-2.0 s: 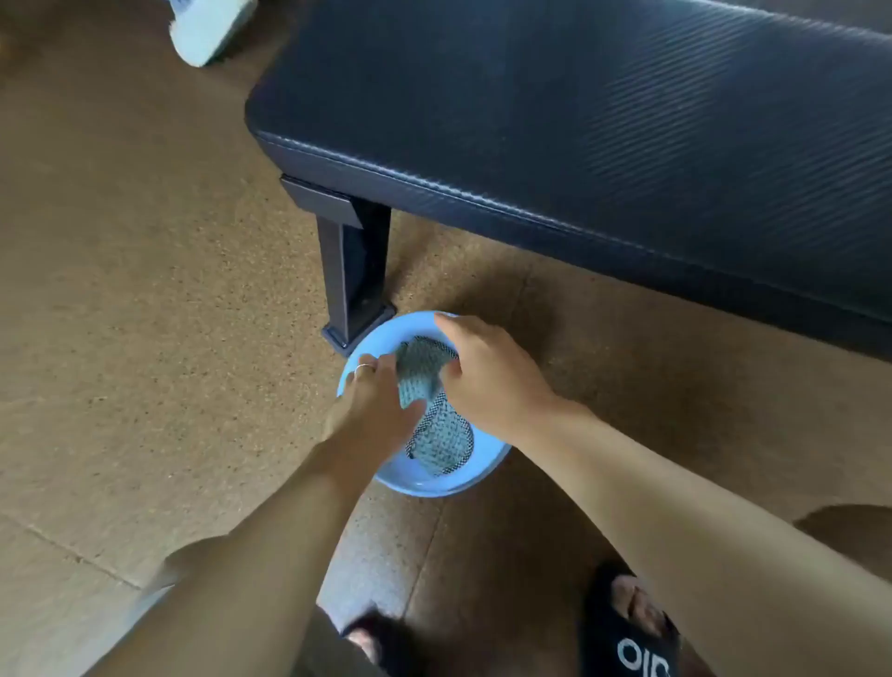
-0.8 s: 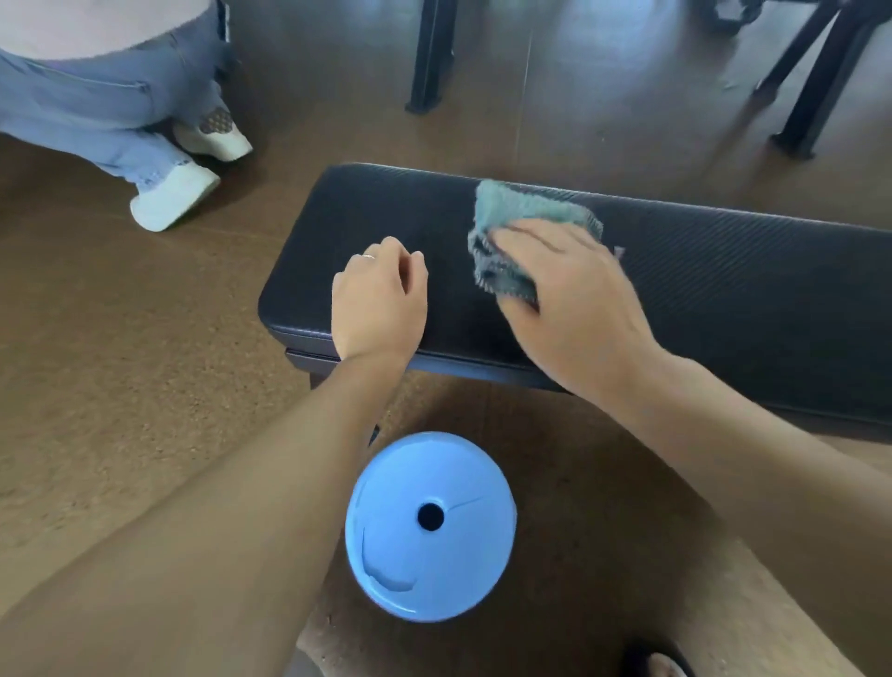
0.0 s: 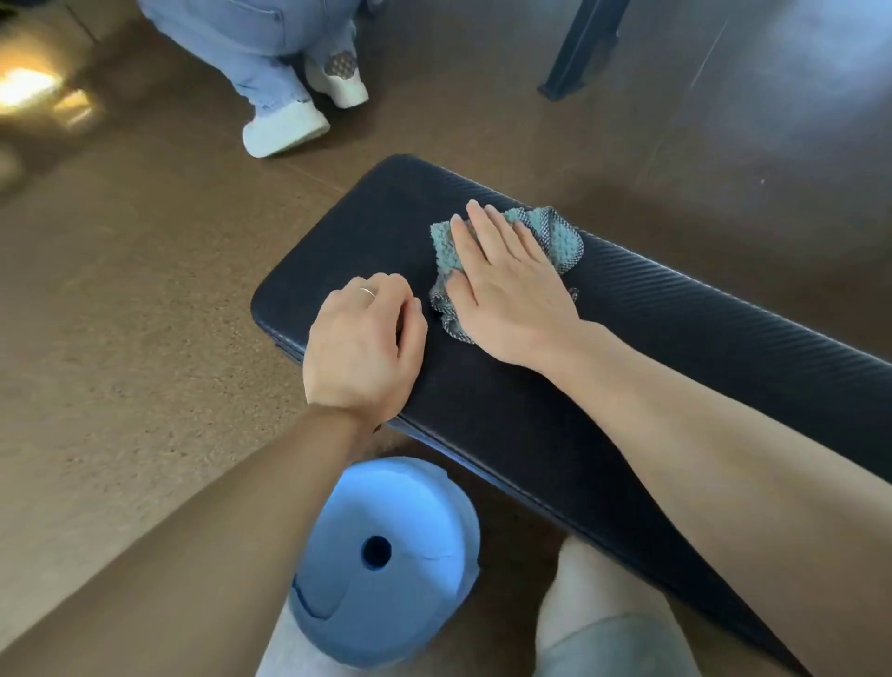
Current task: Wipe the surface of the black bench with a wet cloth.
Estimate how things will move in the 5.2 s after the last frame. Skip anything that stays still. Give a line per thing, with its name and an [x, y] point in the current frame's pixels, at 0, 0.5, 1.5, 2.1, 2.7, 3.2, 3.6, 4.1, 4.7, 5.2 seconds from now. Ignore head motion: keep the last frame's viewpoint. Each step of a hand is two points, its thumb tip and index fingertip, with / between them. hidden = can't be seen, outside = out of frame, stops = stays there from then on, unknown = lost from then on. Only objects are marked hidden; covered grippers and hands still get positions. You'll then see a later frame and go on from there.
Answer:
teal cleaning cloth: [499, 262] [511, 349] [406, 291] [351, 320] [359, 334] [300, 284] [361, 340] [340, 221] [382, 282] [354, 203]
left hand: [407, 298]/[394, 322] [400, 296]/[396, 318] [261, 288]/[299, 295] [272, 326]/[320, 328] [242, 299]/[300, 303] [253, 297]/[306, 295] [253, 292]/[319, 300] [262, 286]/[254, 273] [275, 292]/[262, 287] [276, 291]/[268, 288]
right hand: [459, 268]/[463, 214] [477, 376]/[465, 326] [381, 319]/[360, 273] [352, 388]/[312, 328] [379, 411]/[324, 344] [273, 299]/[254, 262] [376, 407]/[323, 346] [316, 212]/[304, 191] [368, 320]/[360, 268] [331, 195]/[347, 197]

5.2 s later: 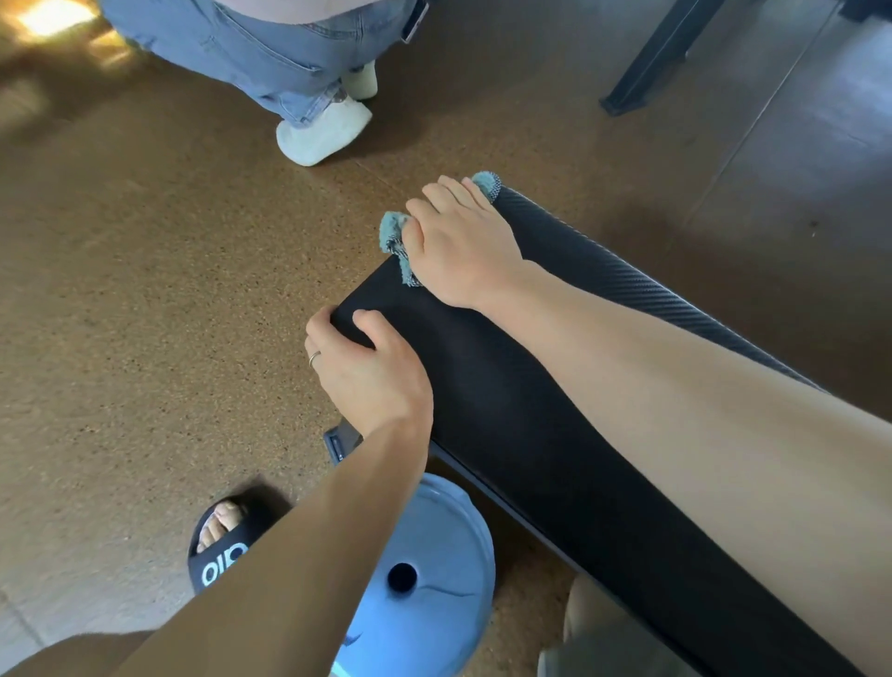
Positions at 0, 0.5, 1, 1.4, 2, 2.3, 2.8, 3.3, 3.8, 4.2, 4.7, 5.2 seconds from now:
teal cleaning cloth: [432, 226] [498, 210] [598, 264] [500, 205] [619, 277] [491, 203] [480, 398] [365, 316] [444, 423] [498, 437] [565, 484] [498, 270]
left hand: [352, 318]/[337, 310] [350, 317]/[337, 308] [352, 316]/[333, 305] [350, 317]/[337, 308] [352, 318]/[337, 307] [351, 320]/[338, 306] [348, 319]/[340, 311] [250, 329]/[306, 323] [323, 301]/[345, 296] [351, 313]/[344, 296] stops
right hand: [415, 219]/[422, 215] [512, 204]/[520, 177] [605, 261]/[619, 267] [501, 193]/[519, 193] [627, 276]/[640, 283] [482, 195]/[507, 192] [487, 462]/[481, 381] [309, 338]/[305, 309] [493, 492]/[435, 435] [514, 497]/[486, 426] [582, 562]/[564, 484] [488, 291]/[496, 240]

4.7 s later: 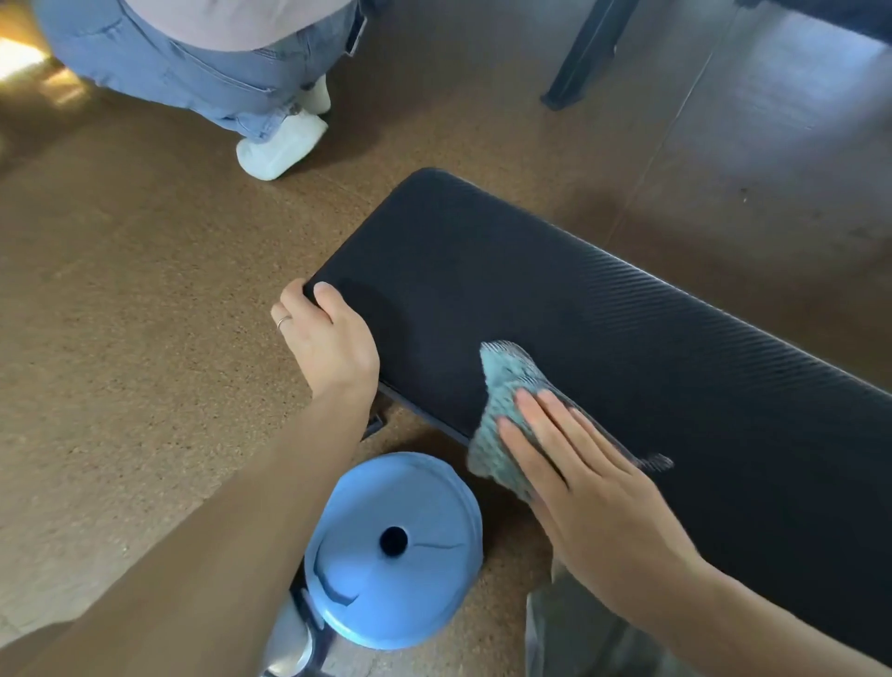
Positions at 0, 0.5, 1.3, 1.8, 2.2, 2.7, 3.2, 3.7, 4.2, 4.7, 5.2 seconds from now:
teal cleaning cloth: [519, 416] [444, 242] [493, 378] [381, 309] [347, 303] [299, 354] [317, 352] [416, 373] [539, 337] [551, 388] [575, 419]
left hand: [314, 289]/[307, 281] [309, 291]/[307, 284] [309, 296]/[305, 284] [293, 282]/[300, 280] [327, 294]/[327, 266] [314, 351]/[314, 341] [326, 345]/[322, 340] [475, 390]/[463, 396] [592, 356]/[577, 364] [570, 420]/[571, 397] [624, 450]/[598, 428]
right hand: [540, 480]/[517, 415] [436, 259]/[440, 216] [500, 435]/[498, 374] [384, 361]/[376, 312] [362, 385]/[364, 288] [514, 380]/[530, 329] [514, 378]/[529, 325] [535, 375]/[531, 327] [658, 362]/[653, 317] [655, 357]/[647, 318] [690, 389]/[696, 348]

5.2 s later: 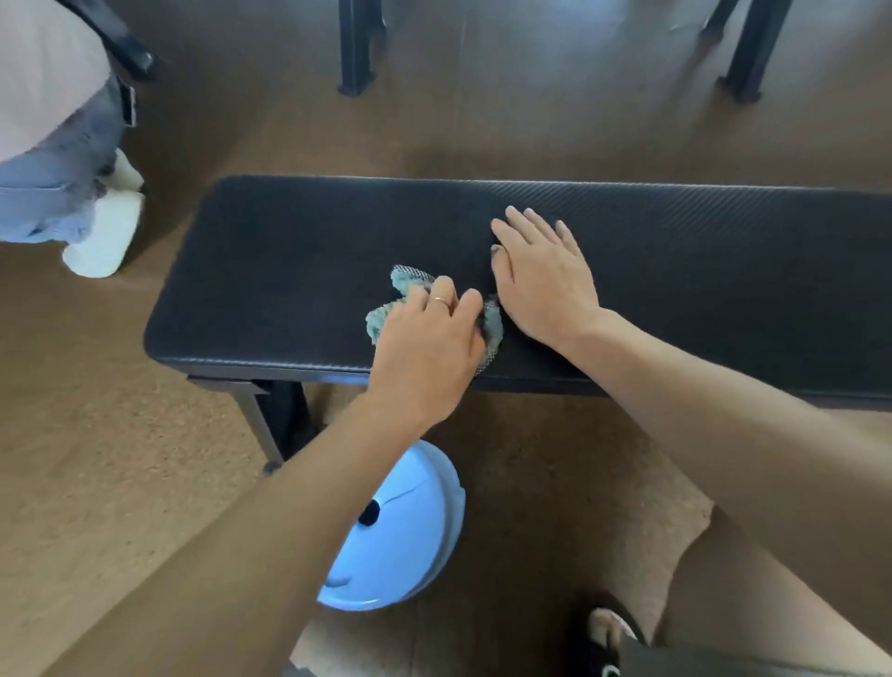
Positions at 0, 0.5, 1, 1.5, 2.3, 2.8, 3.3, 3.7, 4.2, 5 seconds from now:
teal cleaning cloth: [429, 315] [460, 283] [520, 304] [562, 303] [543, 218] [542, 218] [510, 234] [552, 240] [512, 202] [607, 196]
left hand: [470, 316]/[456, 315] [492, 276]/[481, 267] [564, 302]/[549, 297] [602, 295]/[572, 298] [578, 205]/[558, 210] [574, 212]/[560, 214] [536, 233]/[521, 235] [588, 240]/[565, 245] [530, 183]/[506, 179] [616, 166]/[594, 192]
right hand: [501, 247]/[498, 218] [589, 297]/[591, 266] [607, 274]/[602, 238] [649, 262]/[643, 218] [648, 244]/[635, 212] [654, 240]/[639, 213] [662, 242]/[643, 216] [664, 243]/[644, 219] [661, 243]/[641, 218] [743, 228]/[753, 193]

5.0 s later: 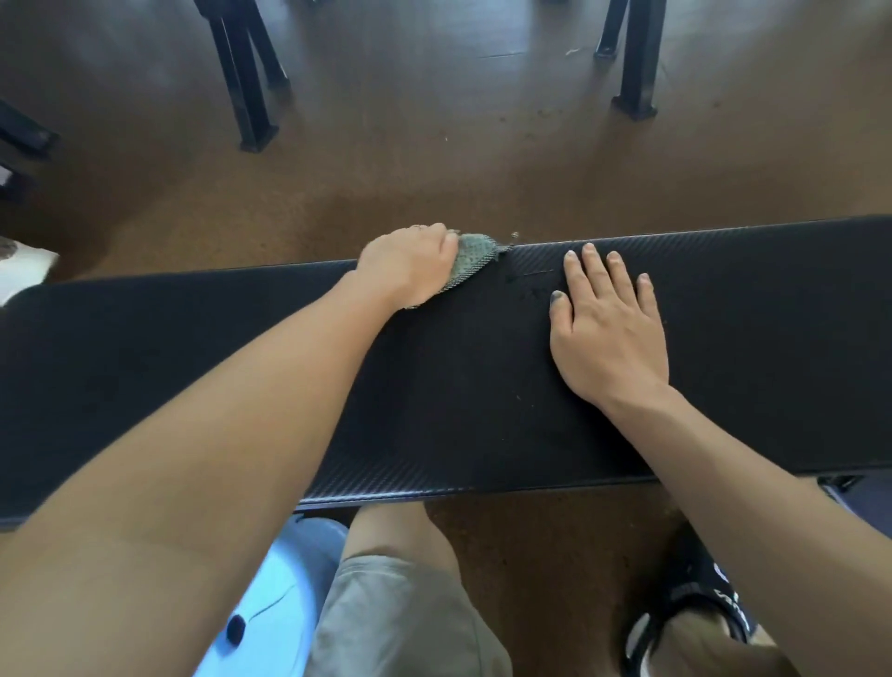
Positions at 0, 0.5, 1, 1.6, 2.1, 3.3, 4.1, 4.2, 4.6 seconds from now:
teal cleaning cloth: [443, 260] [449, 261] [431, 274] [474, 265] [503, 269] [488, 414] [490, 316] [489, 316] [487, 443]
left hand: [442, 231]/[434, 256] [490, 251]/[486, 255] [451, 280]/[440, 280] [502, 256]/[491, 228] [528, 275]/[539, 232] [510, 445]/[523, 384] [517, 326]/[519, 277] [519, 329]/[520, 279] [522, 454]/[501, 407]
right hand: [565, 291]/[578, 248] [562, 292]/[575, 247] [565, 292]/[576, 249] [561, 288]/[574, 247] [567, 288]/[576, 250] [578, 299]/[583, 260] [601, 359]/[628, 315] [606, 362]/[630, 322] [623, 367]/[625, 324]

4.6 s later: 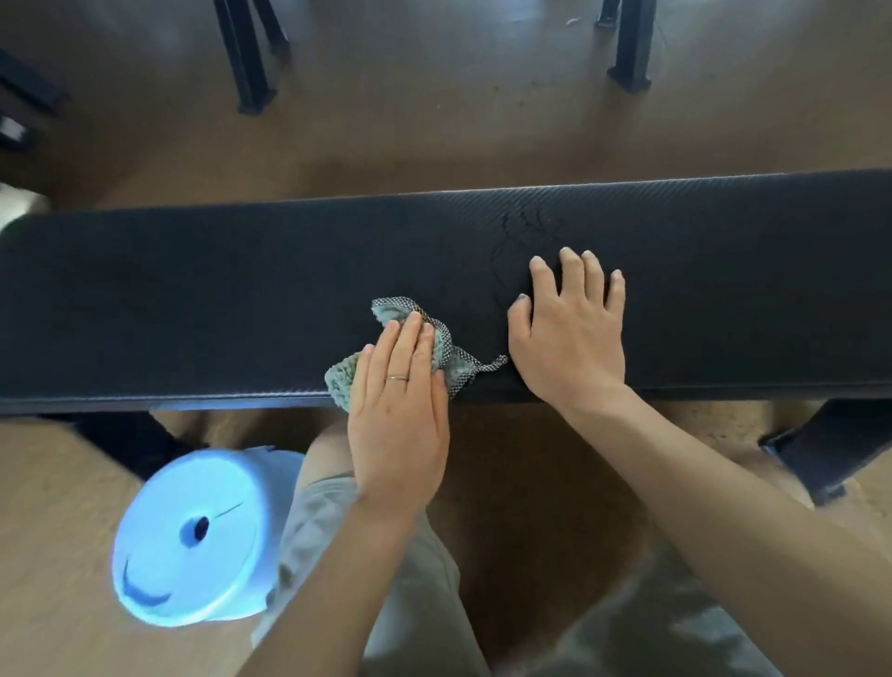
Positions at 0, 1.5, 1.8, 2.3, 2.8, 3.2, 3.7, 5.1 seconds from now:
teal cleaning cloth: [401, 357] [517, 351] [620, 345] [552, 283] [537, 260] [495, 214] [483, 283] [586, 232]
left hand: [429, 366]/[419, 329] [539, 364]/[534, 318] [656, 349]/[636, 316] [585, 277]/[561, 238] [559, 262]/[539, 219] [515, 203]/[495, 172] [503, 275]/[478, 239] [620, 236]/[610, 192]
right hand: [527, 296]/[543, 263] [678, 282]/[679, 244] [694, 278]/[679, 243] [683, 280]/[681, 241] [682, 282]/[678, 244] [650, 234]/[655, 194] [650, 231]/[655, 193] [680, 217]/[667, 187]

